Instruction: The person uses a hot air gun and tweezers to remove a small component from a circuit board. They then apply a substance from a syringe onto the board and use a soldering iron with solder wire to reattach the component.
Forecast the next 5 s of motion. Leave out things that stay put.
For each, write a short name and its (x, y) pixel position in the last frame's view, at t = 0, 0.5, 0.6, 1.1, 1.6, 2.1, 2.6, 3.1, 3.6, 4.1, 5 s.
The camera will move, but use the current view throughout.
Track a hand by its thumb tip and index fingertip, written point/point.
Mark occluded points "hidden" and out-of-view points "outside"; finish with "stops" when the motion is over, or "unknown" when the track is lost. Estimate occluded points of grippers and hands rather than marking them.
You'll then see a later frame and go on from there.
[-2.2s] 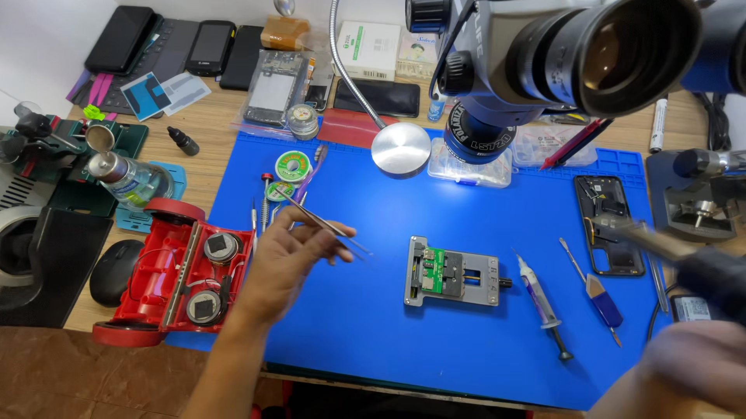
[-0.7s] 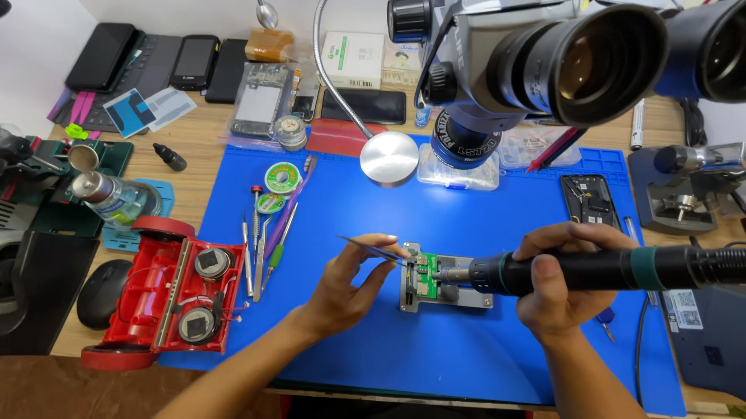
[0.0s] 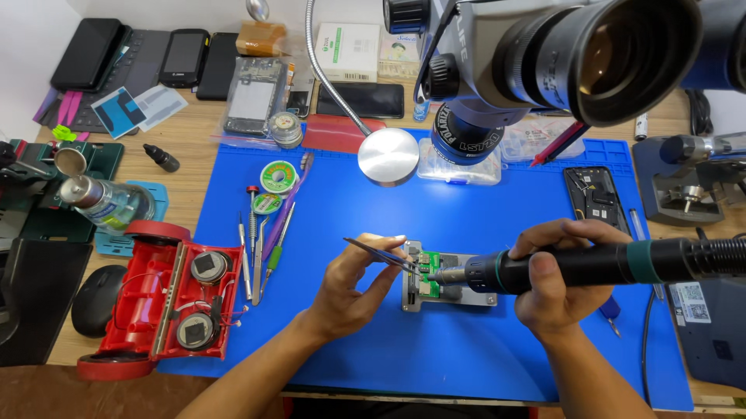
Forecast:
black and teal hot air gun: (577, 265) (573, 269) (574, 270) (567, 269) (565, 266) (562, 266) (554, 245) (561, 263) (561, 267) stops
right hand: (543, 254)/(576, 228) (536, 256)/(571, 231) (535, 257)/(571, 232) (531, 257)/(565, 233) (532, 252)/(566, 227) (533, 251)/(566, 226) (522, 228)/(550, 202) (528, 246)/(559, 219) (527, 248)/(558, 223) stops

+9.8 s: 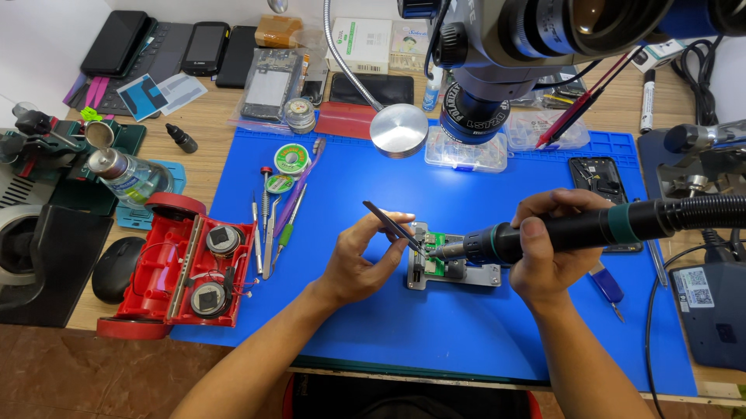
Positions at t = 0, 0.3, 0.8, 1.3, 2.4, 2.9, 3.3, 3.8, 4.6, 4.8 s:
left hand: (407, 242)/(410, 217) (407, 242)/(410, 218) (407, 243)/(411, 218) (407, 243)/(412, 219) (397, 233)/(395, 206) (404, 241)/(405, 217) (406, 243)/(407, 223) stops

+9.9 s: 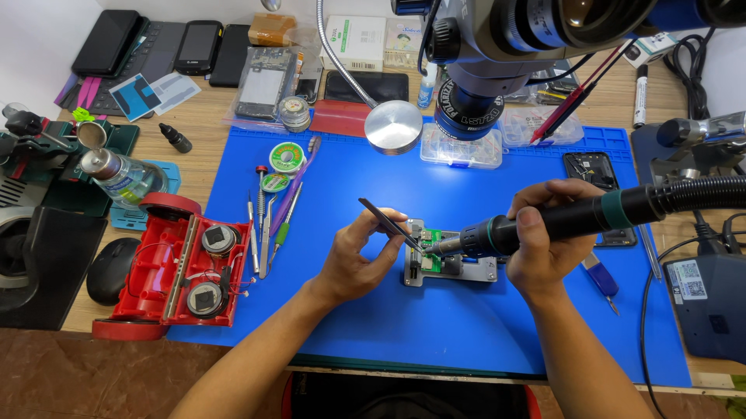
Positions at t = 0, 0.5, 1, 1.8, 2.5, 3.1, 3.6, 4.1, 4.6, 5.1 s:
dark metal tweezers: (390, 225) (392, 225) (393, 224) (360, 200) (348, 196) (341, 204) (342, 206) (321, 206) (377, 265) (536, 256)
black and teal hot air gun: (556, 222) (554, 223) (557, 222) (557, 222) outside outside outside outside stops
tiny silver board component: hidden hidden (424, 250) (385, 237) stops
left hand: (401, 237)/(405, 219) (402, 237)/(406, 220) (402, 236)/(406, 217) (370, 214)/(371, 194) (357, 210)/(354, 188) (358, 214)/(356, 190) (360, 214)/(358, 191) (345, 207)/(342, 187) (396, 273)/(406, 259) (362, 213)/(373, 200)
right hand: (525, 205)/(552, 185) (525, 205)/(550, 185) (527, 204)/(554, 184) (527, 203)/(552, 184) outside outside outside (731, 176)/(729, 177) (419, 283)/(415, 267) (548, 255)/(556, 253)

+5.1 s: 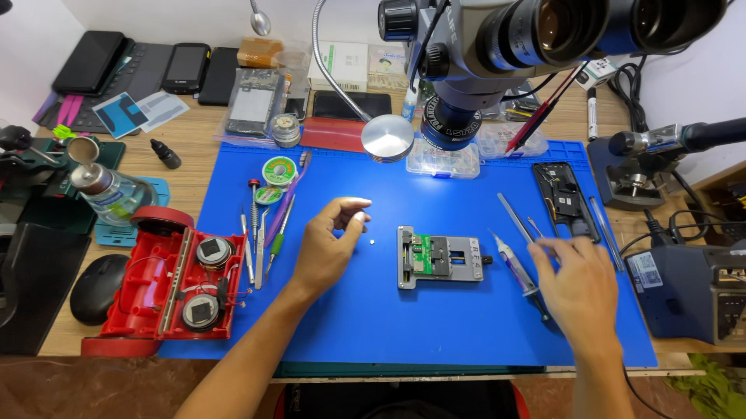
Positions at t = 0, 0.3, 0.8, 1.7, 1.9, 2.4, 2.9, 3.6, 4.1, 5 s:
flux syringe with black plunger: (521, 275) (526, 257) (496, 221) (480, 216) (477, 218) stops
right hand: (530, 248)/(536, 248) (523, 272)/(536, 272) (505, 236)/(513, 217) (515, 183)/(489, 221) (495, 189)/(484, 219) (491, 189)/(479, 210) stops

